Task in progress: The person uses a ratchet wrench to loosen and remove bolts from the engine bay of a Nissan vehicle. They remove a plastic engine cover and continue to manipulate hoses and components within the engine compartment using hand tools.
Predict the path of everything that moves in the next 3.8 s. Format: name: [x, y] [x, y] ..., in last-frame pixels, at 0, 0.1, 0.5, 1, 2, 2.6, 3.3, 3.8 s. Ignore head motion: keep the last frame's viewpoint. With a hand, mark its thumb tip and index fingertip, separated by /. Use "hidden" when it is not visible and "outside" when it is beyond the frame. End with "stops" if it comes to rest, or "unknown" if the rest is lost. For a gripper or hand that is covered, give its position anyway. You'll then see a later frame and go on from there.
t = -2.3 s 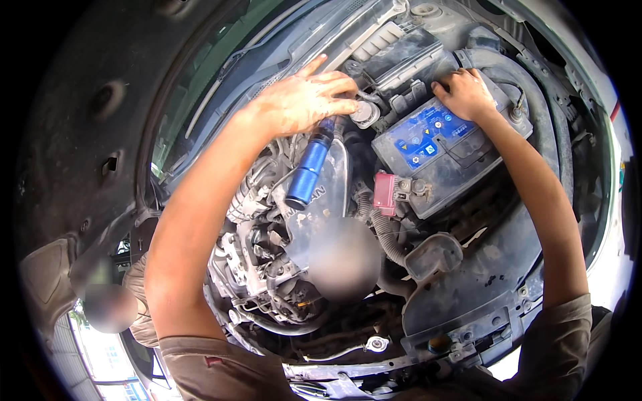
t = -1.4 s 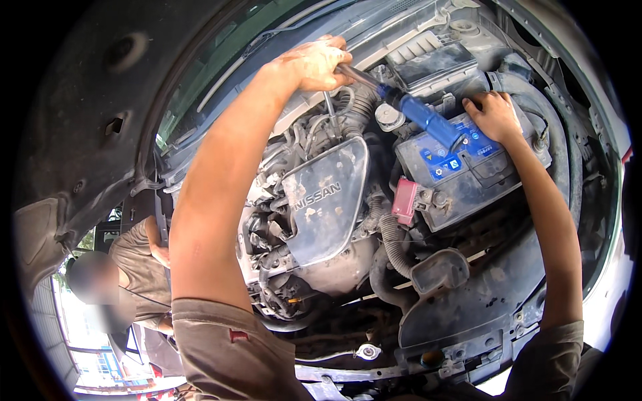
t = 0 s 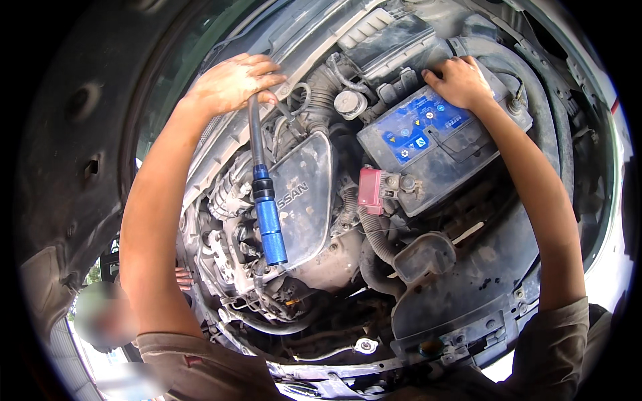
blue-handled ratchet wrench with extension bar: [259, 163] [264, 156] [290, 32] [244, 171] [249, 171] [311, 31] [304, 54] [305, 52]
left hand: [273, 94]/[266, 82] [263, 93]/[252, 89] [260, 78]/[251, 91] [266, 102]/[263, 91] [263, 110]/[263, 91] [276, 68]/[254, 83] [264, 71]/[257, 77] [260, 89]/[246, 93]

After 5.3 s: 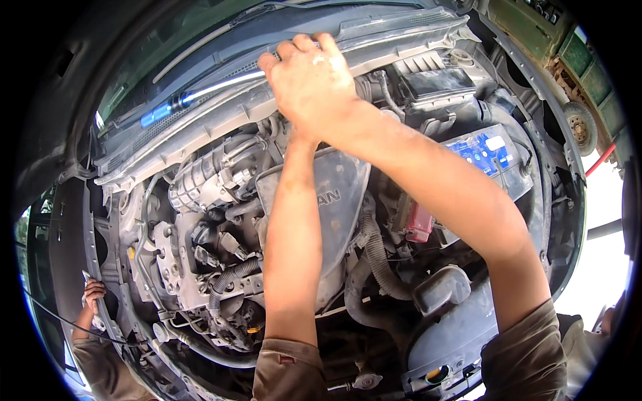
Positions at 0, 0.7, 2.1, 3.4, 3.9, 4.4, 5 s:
blue-handled ratchet wrench with extension bar: [216, 87] [364, 119] [237, 60] [359, 58] [395, 47] [391, 44] [236, 62]
left hand: [339, 91]/[329, 73] [343, 97]/[339, 96] [313, 134]/[318, 135] [336, 129]/[334, 130] [346, 117]/[347, 115] [331, 131]/[329, 129] [312, 148]/[315, 149]
right hand: [286, 80]/[280, 69] [336, 69]/[368, 66] [300, 64]/[303, 52] [369, 62]/[376, 47] [379, 49]/[386, 50] [358, 45]/[380, 58] [265, 66]/[281, 51]

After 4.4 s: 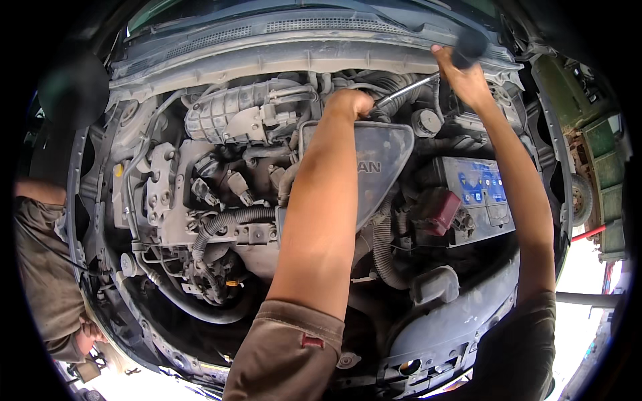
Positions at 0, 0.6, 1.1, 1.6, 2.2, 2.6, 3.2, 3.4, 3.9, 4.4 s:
blue-handled ratchet wrench with extension bar: [456, 62] [315, 14] [262, 48] [298, 81] [387, 125] [306, 27] [282, 34] [385, 150] [311, 15] [289, 65]
left hand: [367, 113]/[364, 110] [345, 121]/[346, 123] [344, 118]/[346, 116] [356, 126]/[358, 126] [349, 115]/[348, 117] [353, 118]/[351, 123] [349, 117]/[349, 122] [349, 117]/[348, 119] [347, 118]/[346, 122] [353, 120]/[352, 125]
right hand: [435, 51]/[445, 70] [353, 29]/[369, 23] [327, 50]/[347, 42] [352, 48]/[369, 45] [394, 51]/[414, 58] [382, 44]/[394, 46] [366, 45]/[374, 41] [395, 66]/[415, 68] [382, 45]/[397, 49] [364, 49]/[379, 47]

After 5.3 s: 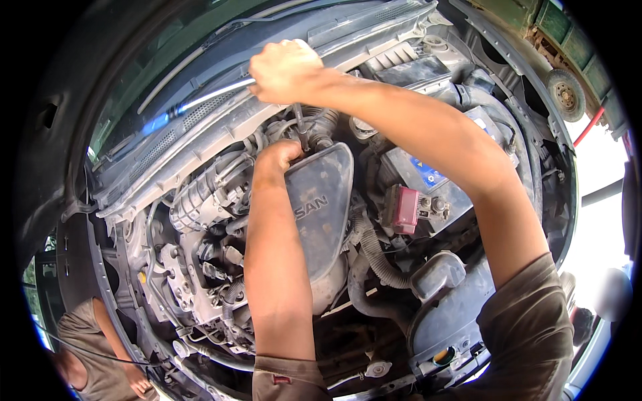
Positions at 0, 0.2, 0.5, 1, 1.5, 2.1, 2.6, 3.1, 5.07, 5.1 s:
blue-handled ratchet wrench with extension bar: [206, 98] [288, 177] [203, 104] [243, 131] [212, 127] [339, 13] [369, 58] [340, 56] [339, 31] [339, 31]
left hand: [305, 152]/[305, 155] [300, 155]/[301, 157] [301, 152]/[303, 156] [302, 152]/[305, 158] [302, 153]/[305, 156] [294, 140]/[296, 152] [283, 143]/[287, 155] [276, 137]/[271, 144] [302, 142]/[306, 134] [303, 142]/[307, 134]
right hand: [257, 92]/[271, 80] [267, 108]/[293, 95] [265, 87]/[277, 78] [287, 82]/[290, 79] [280, 88]/[264, 78] [373, 38]/[383, 46] [383, 59]/[390, 79] [386, 74]/[378, 68] [328, 40]/[335, 40] [329, 40]/[336, 41]

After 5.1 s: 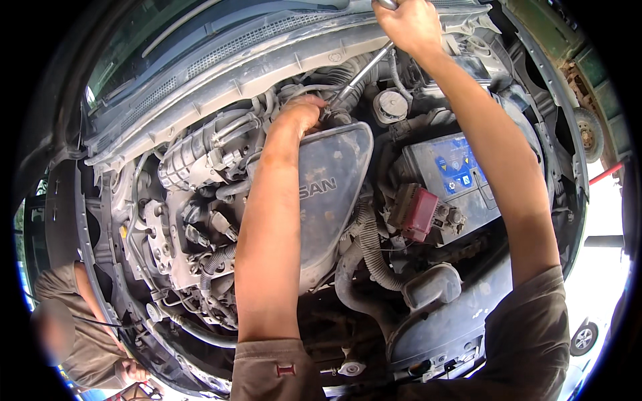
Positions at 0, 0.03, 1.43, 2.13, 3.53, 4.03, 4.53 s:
blue-handled ratchet wrench with extension bar: [386, 4] [386, 4] outside [382, 74] [420, 112] [347, 59] [309, 21]
right hand: [374, 9]/[380, 12] [375, 10]/[381, 13] [346, 12]/[376, 18] [378, 32]/[389, 32] [376, 46]/[384, 41] [376, 43]/[388, 42] [368, 50]/[381, 47]

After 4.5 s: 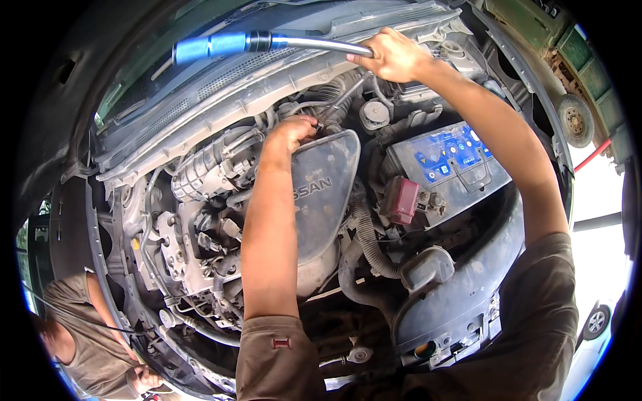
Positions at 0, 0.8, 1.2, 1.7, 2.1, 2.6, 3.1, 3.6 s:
blue-handled ratchet wrench with extension bar: [306, 43] [373, 75] [349, 81] [335, 27] [397, 41] [393, 54] [400, 67] [320, 104]
left hand: [314, 134]/[317, 123] [316, 132]/[321, 121] [313, 132]/[316, 122] [323, 127]/[317, 119] [323, 125]/[316, 117] [324, 125]/[317, 118] [324, 127]/[317, 119] [309, 127]/[303, 121]
right hand: [357, 66]/[369, 63] [381, 61]/[395, 62] [374, 71]/[388, 69] [372, 50]/[386, 58] [387, 59]/[396, 66] [396, 87]/[398, 80] [395, 83]/[396, 78] [362, 67]/[356, 59]

